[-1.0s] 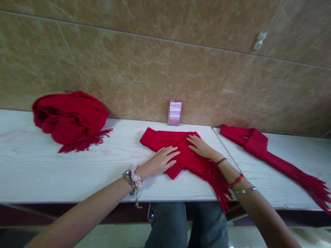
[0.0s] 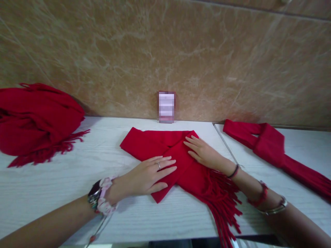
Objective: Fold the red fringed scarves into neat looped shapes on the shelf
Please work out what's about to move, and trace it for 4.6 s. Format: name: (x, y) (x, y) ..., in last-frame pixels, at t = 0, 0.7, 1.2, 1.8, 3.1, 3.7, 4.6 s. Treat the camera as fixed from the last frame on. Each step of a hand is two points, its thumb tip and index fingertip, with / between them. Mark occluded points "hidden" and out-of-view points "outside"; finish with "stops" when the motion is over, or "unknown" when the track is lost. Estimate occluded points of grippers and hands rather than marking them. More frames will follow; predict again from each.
left hand: (168, 186)/(177, 170) (166, 176)/(175, 163) (162, 167)/(170, 160) (164, 172)/(172, 162) (163, 174)/(172, 166) stops
right hand: (188, 153)/(181, 144) (191, 148)/(185, 137) (195, 145)/(189, 136) (189, 154)/(181, 147) (191, 151)/(183, 146) (194, 149)/(185, 143) (194, 149)/(185, 141)

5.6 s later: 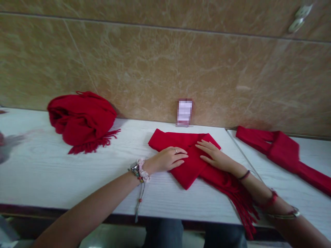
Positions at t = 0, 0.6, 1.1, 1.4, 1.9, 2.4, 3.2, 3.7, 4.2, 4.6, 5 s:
red fringed scarf: (194, 163) (194, 160) (196, 158) (199, 155) (198, 155) (203, 150) (202, 154) (201, 154) (201, 153) (201, 155) (198, 158)
left hand: (184, 162)/(188, 158) (181, 163)/(187, 158) (179, 162)/(189, 155) (178, 159)/(187, 152) (180, 161)/(186, 148) (201, 165)/(206, 163) (197, 171)/(201, 171) (194, 168)/(198, 168) (194, 168)/(197, 169) (196, 173)/(199, 175) (179, 156)/(182, 149)
right hand: (199, 157)/(193, 147) (199, 156)/(194, 146) (209, 149)/(203, 141) (211, 147)/(206, 139) (209, 154)/(205, 145) (220, 152)/(206, 144) (216, 150)/(205, 145) (216, 150)/(205, 145) (216, 150)/(205, 145) (216, 152)/(205, 145) (205, 164)/(194, 154)

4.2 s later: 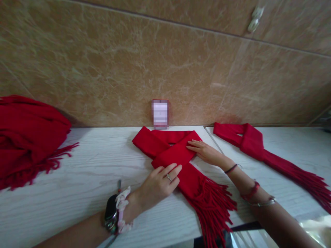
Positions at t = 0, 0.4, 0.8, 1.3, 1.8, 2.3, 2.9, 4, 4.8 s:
red fringed scarf: (181, 158) (181, 160) (178, 165) (176, 167) (175, 167) (176, 166) (176, 165) (174, 165) (177, 158)
left hand: (173, 178)/(177, 179) (175, 185)/(180, 185) (156, 166)/(160, 157) (157, 166)/(162, 152) (158, 163)/(162, 148) (163, 174)/(168, 158) (164, 179)/(171, 164) (162, 184)/(169, 163) (171, 174)/(171, 176)
right hand: (196, 151)/(186, 148) (196, 153)/(185, 147) (185, 171)/(173, 162) (182, 170)/(172, 164) (181, 173)/(172, 166) (182, 164)/(174, 157) (183, 173)/(181, 172) (182, 168)/(174, 161) (188, 156)/(179, 150)

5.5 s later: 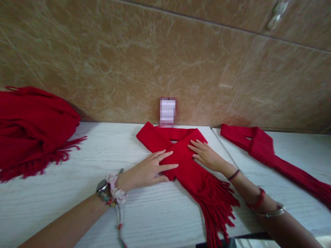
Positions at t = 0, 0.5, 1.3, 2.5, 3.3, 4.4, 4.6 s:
left hand: (169, 180)/(178, 165) (166, 171)/(172, 159) (147, 130)/(144, 124) (161, 156)/(168, 154) (167, 166)/(174, 154) (174, 182)/(175, 182) (175, 183)/(180, 180)
right hand: (193, 156)/(187, 146) (196, 166)/(182, 159) (196, 136)/(197, 127) (206, 184)/(191, 175) (201, 194)/(188, 187) (198, 149)/(192, 144) (198, 148)/(192, 141)

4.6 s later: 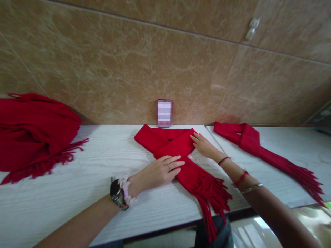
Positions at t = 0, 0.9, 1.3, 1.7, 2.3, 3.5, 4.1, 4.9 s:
left hand: (174, 174)/(179, 172) (172, 176)/(172, 177) (165, 162)/(170, 160) (164, 156)/(167, 150) (146, 133)/(142, 131) (161, 160)/(163, 151) (161, 158)/(165, 150) (145, 141)/(145, 139)
right hand: (194, 143)/(188, 138) (185, 161)/(178, 152) (186, 158)/(179, 148) (190, 144)/(187, 138) (191, 133)/(190, 134) (173, 165)/(170, 150) (173, 178)/(166, 161) (190, 133)/(190, 134)

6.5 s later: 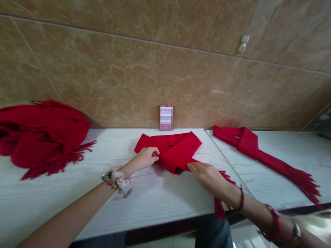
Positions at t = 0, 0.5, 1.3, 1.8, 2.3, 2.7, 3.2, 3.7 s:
red fringed scarf: (178, 154) (181, 158) (183, 157) (183, 159) stops
left hand: (157, 159)/(157, 159) (171, 158)/(171, 147) (174, 152)/(173, 151) (176, 151)/(178, 144) (176, 169)/(183, 157) (178, 181)/(187, 166) (172, 172)/(181, 164) (153, 148)/(155, 146)
right hand: (195, 169)/(189, 171) (196, 167)/(191, 164) (196, 141)/(194, 139) (195, 142)/(193, 136) (195, 140)/(194, 133) (189, 143)/(185, 135) (188, 156)/(181, 153) (194, 140)/(194, 140)

